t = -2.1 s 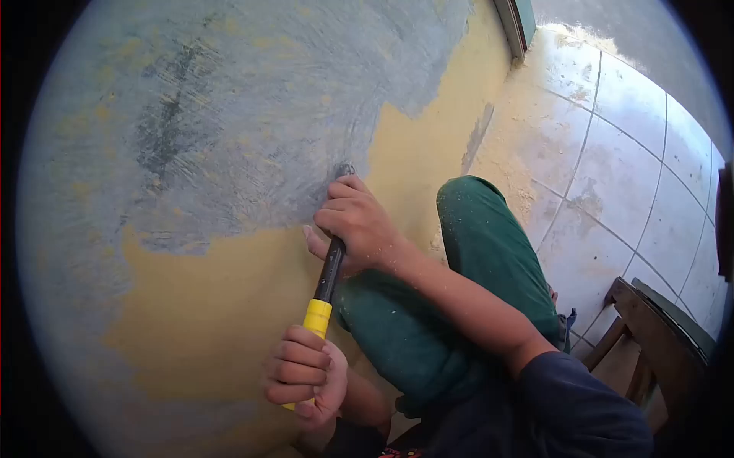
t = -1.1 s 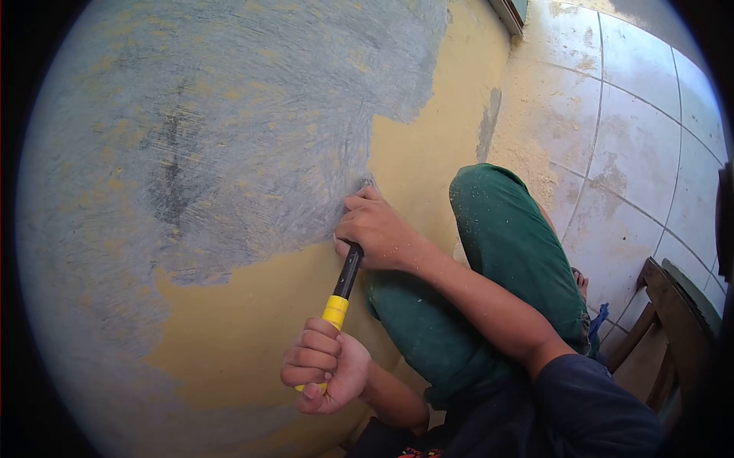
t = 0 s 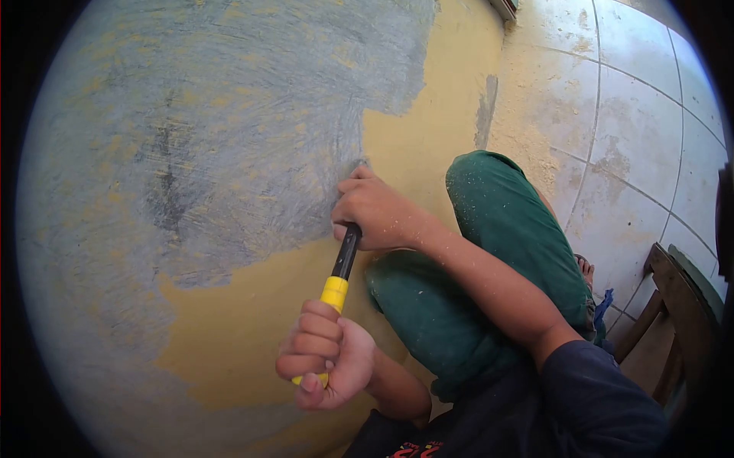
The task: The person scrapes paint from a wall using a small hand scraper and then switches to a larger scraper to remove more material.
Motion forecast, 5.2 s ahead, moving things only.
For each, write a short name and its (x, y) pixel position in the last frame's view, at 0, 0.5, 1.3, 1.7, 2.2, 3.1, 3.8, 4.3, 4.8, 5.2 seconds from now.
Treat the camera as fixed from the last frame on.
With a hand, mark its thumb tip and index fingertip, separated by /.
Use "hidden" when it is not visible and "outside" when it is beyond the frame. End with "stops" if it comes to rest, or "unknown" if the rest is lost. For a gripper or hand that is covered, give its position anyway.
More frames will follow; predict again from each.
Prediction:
paint scraper with yellow and black handle: (342, 266) (340, 273) (343, 238) (339, 255) (343, 230) (347, 212) (328, 224) (345, 194) (346, 195) (346, 216)
left hand: (308, 385)/(321, 373) (314, 390)/(327, 376) (298, 354)/(312, 344) (309, 377)/(325, 362) (297, 347)/(312, 340) (309, 348)/(323, 333) (279, 350)/(303, 332) (279, 319)/(304, 314) (284, 299)/(306, 292) (305, 340)/(321, 330)
right hand: (341, 238)/(357, 235) (336, 240)/(351, 238) (344, 213)/(361, 211) (337, 226)/(346, 221) (346, 203)/(358, 200) (345, 195)/(358, 191) (336, 186)/(352, 180) (345, 174)/(361, 170) (351, 179)/(362, 175) (349, 187)/(362, 182)

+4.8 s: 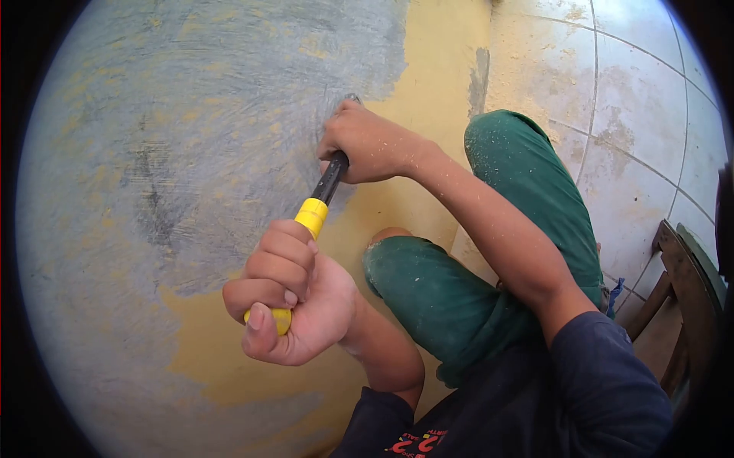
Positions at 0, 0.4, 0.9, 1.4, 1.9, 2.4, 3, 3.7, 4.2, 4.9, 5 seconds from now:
paint scraper with yellow and black handle: (321, 195) (321, 217) (329, 198) (335, 215) (343, 203) (352, 193) (354, 213) (358, 226) (357, 220) (362, 248) (362, 232)
left hand: (254, 313)/(280, 302) (275, 352)/(296, 338) (269, 323)/(293, 315) (295, 345)/(316, 332) (301, 317)/(318, 309) (311, 303)/(330, 293) (333, 332)/(347, 312) (351, 345)/(362, 325) (343, 337)/(354, 316) (367, 369)/(374, 346) (353, 345)/(362, 330)
right hand: (333, 173)/(344, 168) (331, 182)/(344, 175) (342, 175)/(352, 171) (340, 182)/(356, 176) (348, 179)/(364, 173) (357, 170)/(373, 163) (354, 181)/(371, 173) (353, 191)/(371, 182) (356, 186)/(374, 179) (355, 213)/(369, 203) (359, 195)/(375, 186)

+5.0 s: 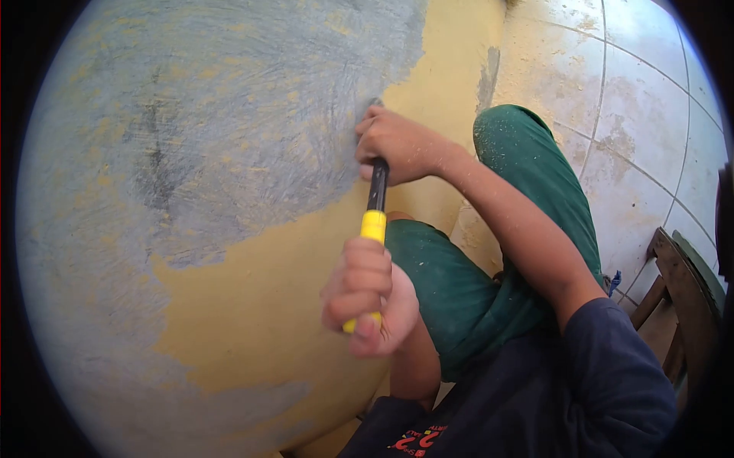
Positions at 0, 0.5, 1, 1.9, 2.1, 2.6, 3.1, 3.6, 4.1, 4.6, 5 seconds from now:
paint scraper with yellow and black handle: (376, 205) (375, 195) (381, 210) (382, 210) (372, 213) (371, 231) (379, 220) (376, 222) (380, 214) (381, 219) (372, 222)
left hand: (368, 319)/(375, 305) (359, 311)/(368, 294) (389, 320)/(394, 303) (385, 329)/(387, 310) (361, 321)/(370, 303) (365, 342)/(374, 323) (379, 332)/(384, 314) (373, 338)/(382, 318) (378, 322)/(384, 305) (382, 331)/(387, 313) (363, 334)/(373, 318)
right hand: (370, 172)/(387, 165) (369, 167)/(387, 159) (371, 174)/(390, 165) (372, 176)/(389, 168) (368, 174)/(385, 167) (364, 197)/(381, 188) (373, 184)/(389, 177) (368, 193)/(383, 184) (369, 184)/(388, 174) (372, 191)/(387, 182) (367, 189)/(386, 181)

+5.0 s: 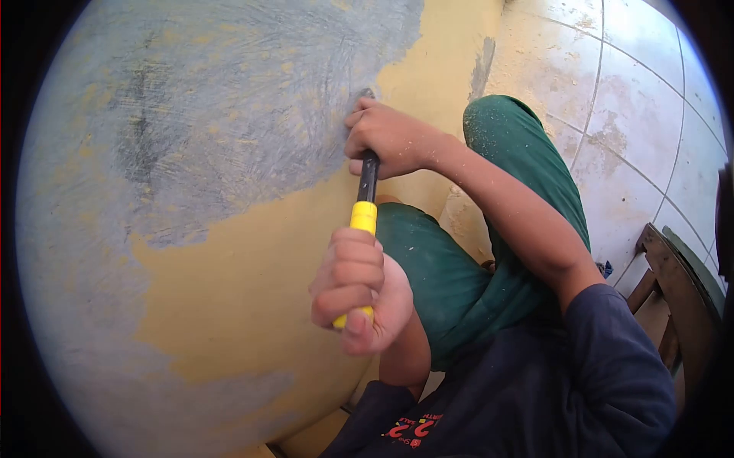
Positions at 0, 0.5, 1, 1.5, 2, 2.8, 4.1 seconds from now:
paint scraper with yellow and black handle: (366, 197) (356, 278) (474, 207) (445, 193) (434, 194) (448, 169) (450, 172)
left hand: (359, 315)/(367, 298) (346, 401)/(354, 381) (510, 349)/(504, 339) (412, 135)/(442, 148) (406, 145)/(428, 158) (413, 121)/(435, 131) (415, 121)/(437, 132)
right hand: (359, 166)/(379, 159) (369, 228)/(365, 216) (485, 212)/(470, 234) (457, 191)/(450, 222) (453, 229)/(440, 251) (464, 195)/(460, 226) (469, 195)/(462, 223)

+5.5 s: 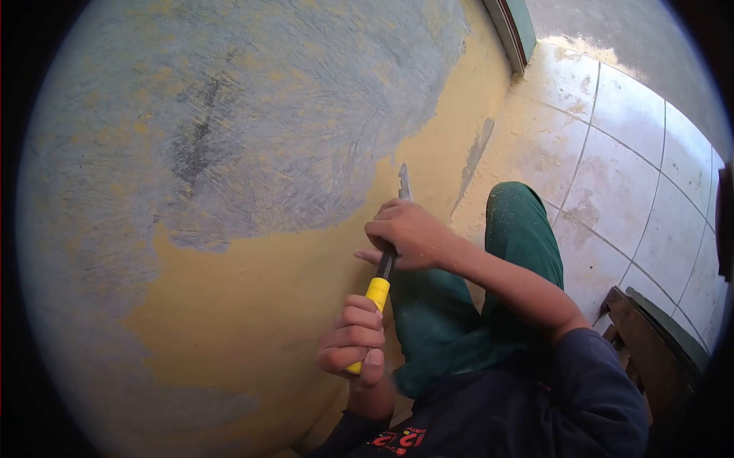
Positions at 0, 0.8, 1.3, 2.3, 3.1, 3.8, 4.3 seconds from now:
paint scraper with yellow and black handle: (384, 269) (375, 272) (381, 272) (386, 324) (370, 260) stops
left hand: (381, 352)/(365, 353) (393, 359)/(376, 358) (412, 356)/(398, 354) (375, 443)/(348, 420) (352, 356)/(355, 346) (369, 370)/(369, 357) (365, 356)/(366, 346)
right hand: (366, 248)/(380, 239) (360, 258)/(375, 252) (365, 261)/(376, 253) (391, 326)/(402, 293) (344, 229)/(370, 233) (343, 240)/(369, 242) (349, 234)/(376, 236)

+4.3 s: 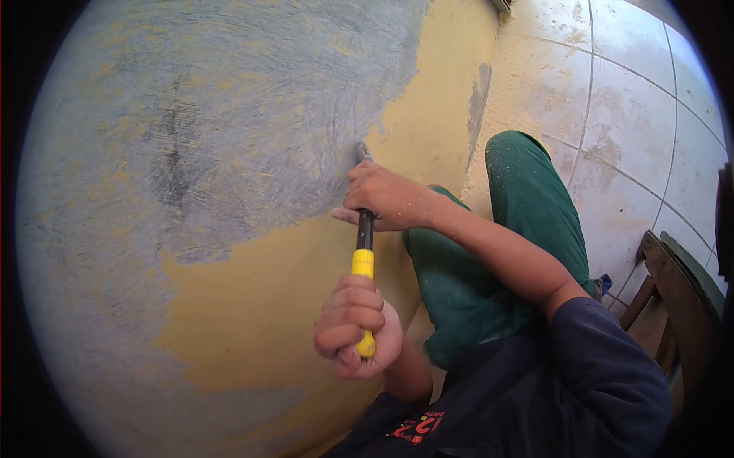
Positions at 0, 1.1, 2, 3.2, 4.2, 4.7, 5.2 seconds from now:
paint scraper with yellow and black handle: (365, 242) (369, 222) (369, 231) (369, 237) (366, 234) (370, 225) (371, 222)
left hand: (353, 348)/(358, 335) (344, 321)/(349, 309) (344, 336)/(356, 322) (348, 335)/(360, 319) (333, 330)/(344, 319) (337, 325)/(347, 311) (341, 319)/(350, 307)
right hand: (341, 217)/(372, 213) (349, 202)/(379, 199) (347, 216)/(377, 211) (346, 220)/(376, 216) (347, 216)/(376, 213) (351, 208)/(381, 206) (351, 207)/(379, 204)

